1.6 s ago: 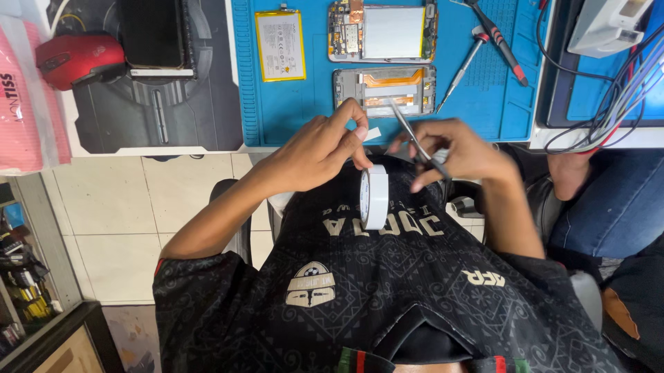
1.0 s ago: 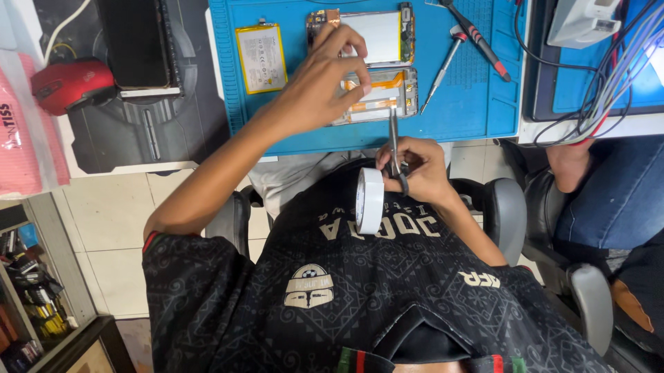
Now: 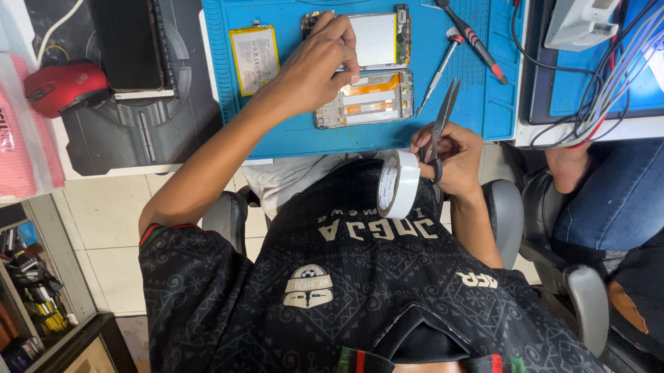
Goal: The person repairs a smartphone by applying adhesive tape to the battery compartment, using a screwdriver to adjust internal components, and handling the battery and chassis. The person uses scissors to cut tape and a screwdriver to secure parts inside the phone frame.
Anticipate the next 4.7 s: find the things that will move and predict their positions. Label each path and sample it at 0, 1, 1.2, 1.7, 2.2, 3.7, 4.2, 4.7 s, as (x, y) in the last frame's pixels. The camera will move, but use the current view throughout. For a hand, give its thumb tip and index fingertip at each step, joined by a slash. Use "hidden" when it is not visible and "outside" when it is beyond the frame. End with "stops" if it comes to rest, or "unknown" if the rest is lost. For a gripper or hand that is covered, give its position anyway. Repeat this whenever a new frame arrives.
left hand: (353, 80)/(353, 76) (357, 82)/(352, 80) (357, 82)/(352, 82) (362, 78)/(356, 77) (340, 82)/(350, 73) (357, 97)/(358, 79) (367, 107)/(367, 82) (382, 121)/(382, 102)

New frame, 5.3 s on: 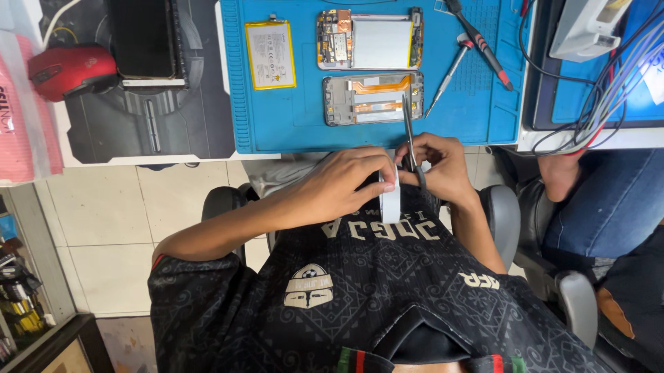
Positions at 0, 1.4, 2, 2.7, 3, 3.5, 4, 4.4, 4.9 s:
black-handled scissors: (411, 147) (464, 179) (466, 181) (449, 179) stops
left hand: (395, 187)/(387, 180) (390, 167)/(383, 164) (393, 167)/(386, 164) stops
right hand: (395, 175)/(402, 153) (482, 227)/(448, 178) (487, 221)/(447, 184) (462, 220)/(428, 185) (458, 221)/(426, 186) (458, 221)/(427, 185) (459, 221)/(426, 184) (457, 221)/(426, 184) (456, 210)/(430, 182)

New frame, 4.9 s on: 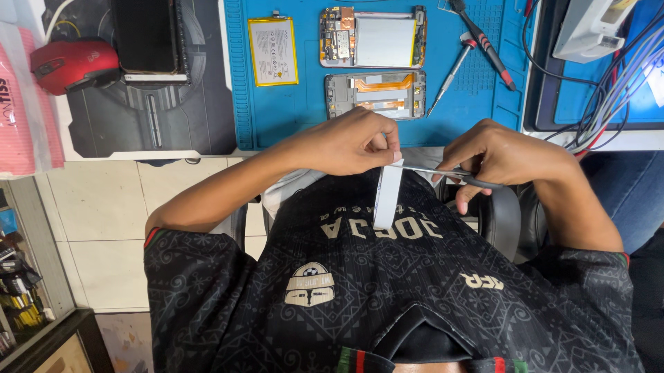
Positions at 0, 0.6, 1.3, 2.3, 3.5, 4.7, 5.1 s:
white tape roll: (387, 198) (385, 199) (397, 186) (425, 175) (422, 175) stops
black-handled scissors: (452, 174) (471, 155) (431, 155) (467, 137) (464, 136) stops
small white tape piece: (397, 162) (390, 134) (405, 82) (396, 74) stops
left hand: (397, 160)/(388, 157) (388, 130)/(383, 132) (402, 82)/(394, 78) (394, 72)/(390, 70) stops
right hand: (459, 208)/(433, 180) (476, 195)/(460, 155) (408, 170)/(425, 160) (437, 155)/(457, 141) (434, 155)/(452, 142) stops

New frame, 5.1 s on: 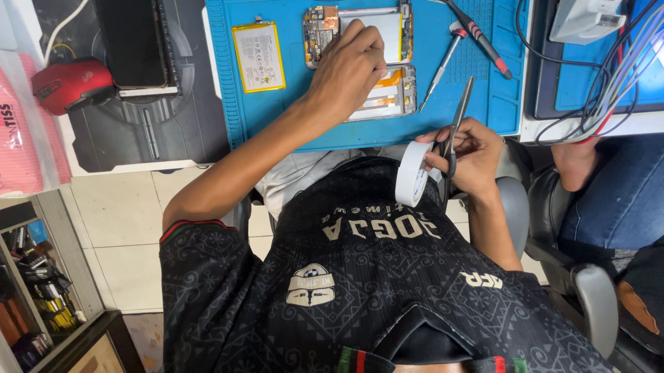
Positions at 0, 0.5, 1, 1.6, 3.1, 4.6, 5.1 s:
black-handled scissors: (452, 134) (451, 134) (451, 133) (454, 133) (455, 134) (560, 87) (447, 108)
left hand: (381, 72)/(376, 73) (382, 74)/(379, 66) (383, 73)/(375, 66) (366, 89)/(367, 76) (371, 98)/(374, 83) unknown
right hand: (424, 153)/(441, 139) (422, 154)/(440, 139) (422, 154)/(439, 139) (424, 154)/(441, 139) (425, 154)/(442, 139) (532, 72)/(619, 57) (430, 128)/(453, 123)

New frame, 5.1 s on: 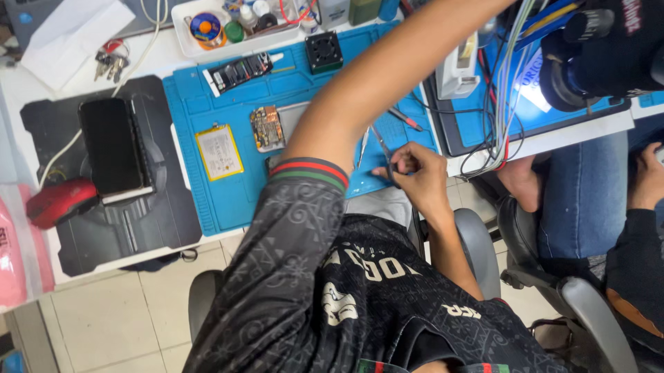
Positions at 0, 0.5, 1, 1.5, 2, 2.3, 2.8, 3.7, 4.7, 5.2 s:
black-handled scissors: (387, 153) (397, 106) (393, 81) (398, 80) (401, 88) stops
right hand: (379, 171)/(395, 164) (401, 131)/(403, 111) (408, 111)/(388, 93) (393, 108)/(392, 94) (325, 171)/(321, 144) (328, 164)/(331, 143) (335, 161)/(339, 142) (338, 155)/(342, 134) (341, 152)/(345, 137) (342, 155)/(346, 138)

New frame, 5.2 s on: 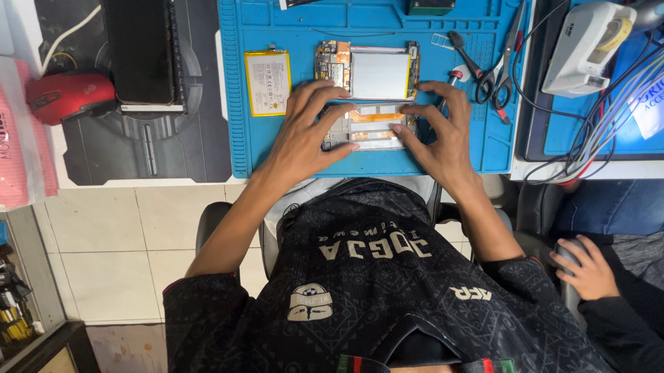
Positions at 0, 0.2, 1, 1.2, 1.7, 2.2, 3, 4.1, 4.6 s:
left hand: (355, 149)/(350, 111) (345, 162)/(344, 102) (358, 164)/(356, 149) (357, 158)/(358, 146) (355, 158)/(362, 138) (354, 156)/(356, 127) (356, 157)/(354, 114) (357, 157)/(362, 121) (357, 157)/(358, 124)
right hand: (395, 132)/(406, 113) (392, 145)/(408, 114) (389, 157)/(400, 132) (389, 156)/(401, 132) (386, 158)/(400, 120) stops

